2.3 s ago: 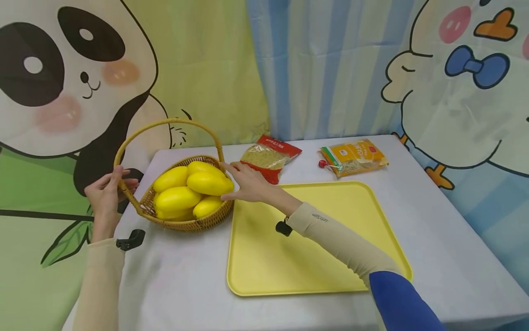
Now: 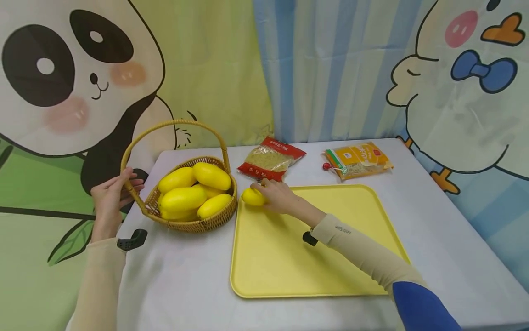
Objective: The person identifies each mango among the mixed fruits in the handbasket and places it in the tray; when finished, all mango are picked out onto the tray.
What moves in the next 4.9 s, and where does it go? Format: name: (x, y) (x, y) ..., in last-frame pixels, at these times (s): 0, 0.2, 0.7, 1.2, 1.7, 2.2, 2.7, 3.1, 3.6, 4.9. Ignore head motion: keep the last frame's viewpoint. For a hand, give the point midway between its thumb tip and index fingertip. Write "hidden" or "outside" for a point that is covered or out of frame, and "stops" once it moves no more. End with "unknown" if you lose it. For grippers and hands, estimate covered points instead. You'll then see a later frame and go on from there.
yellow mango: (212, 176) (212, 176) (212, 176) (212, 176) (210, 175) (206, 174) (205, 176) (225, 172) (273, 178) (281, 197)
right hand: (252, 197) (252, 199) (248, 199) (224, 184) (203, 173) (201, 175) (200, 176) (223, 173) (272, 180) (275, 197)

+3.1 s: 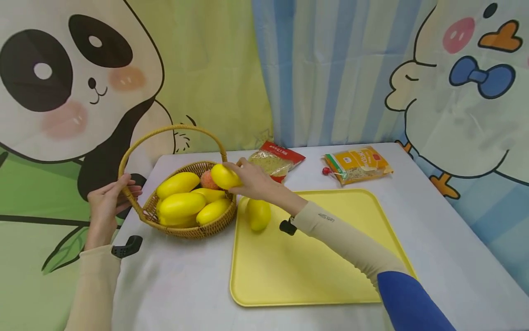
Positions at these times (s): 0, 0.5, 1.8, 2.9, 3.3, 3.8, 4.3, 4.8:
yellow mango: (226, 177) (274, 184) (280, 201) (283, 206) stops
yellow mango: (183, 205) (183, 205) (183, 205) (178, 207) (177, 208) (177, 205) (215, 188) (278, 174)
right hand: (222, 177) (273, 185) (276, 201) (179, 203) (175, 208) (176, 203) (214, 188) (277, 175)

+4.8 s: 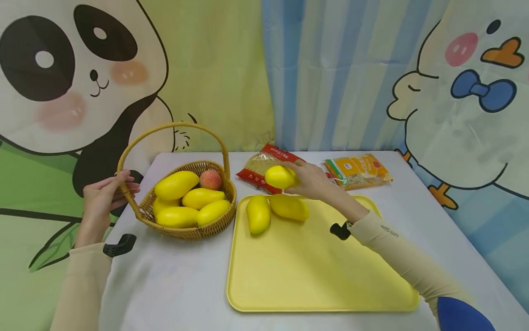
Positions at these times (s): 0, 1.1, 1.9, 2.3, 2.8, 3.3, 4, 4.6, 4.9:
yellow mango: (281, 177) (310, 200) (319, 206) stops
yellow mango: (213, 212) (213, 212) (213, 212) (213, 212) (207, 215) (205, 216) (205, 216) stops
right hand: (280, 178) (311, 202) (285, 195) (228, 198) (196, 215) (195, 220) (196, 220) (194, 221) (191, 215)

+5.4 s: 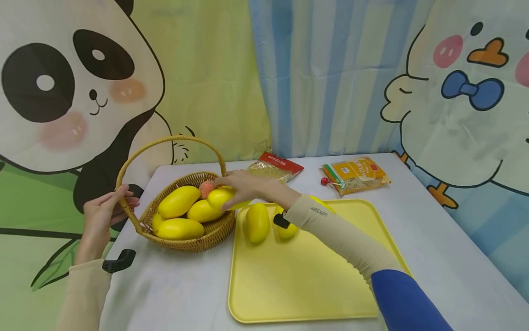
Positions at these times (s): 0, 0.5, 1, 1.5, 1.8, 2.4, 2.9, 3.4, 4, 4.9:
yellow mango: (226, 198) (303, 181) (335, 191) (334, 199) (332, 204) (332, 208) stops
right hand: (214, 200) (290, 178) (322, 184) (322, 194) (322, 197) (323, 201) (313, 191) (251, 188) (200, 204) (196, 213)

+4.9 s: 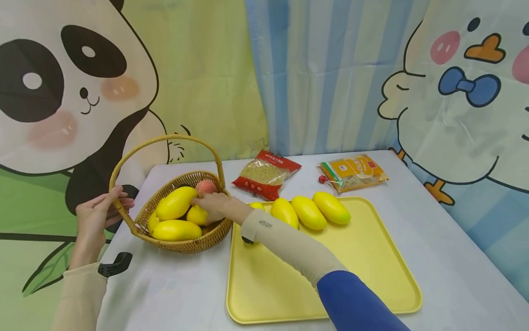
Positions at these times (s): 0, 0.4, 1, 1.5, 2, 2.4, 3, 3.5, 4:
yellow mango: (199, 214) (200, 214) (200, 212) (208, 200) (231, 217) (239, 238) (242, 254) stops
right hand: (193, 214) (197, 216) (198, 213) (206, 202) (230, 218) (238, 238) (243, 256) stops

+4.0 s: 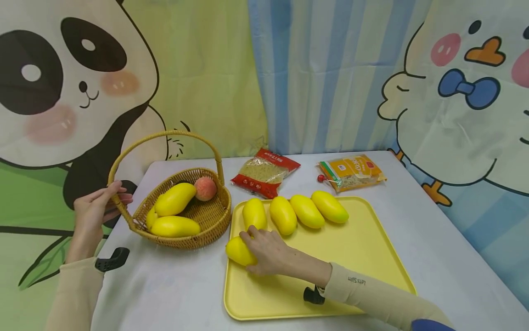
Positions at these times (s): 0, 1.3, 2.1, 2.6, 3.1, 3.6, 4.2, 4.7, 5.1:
yellow mango: (175, 226) (175, 226) (171, 226) (169, 226) (169, 226) (178, 219) (202, 205) (246, 209) (270, 212)
right hand: (242, 254) (179, 216) (167, 225) (163, 228) (162, 229) (167, 220) (191, 204) (236, 208) (261, 212)

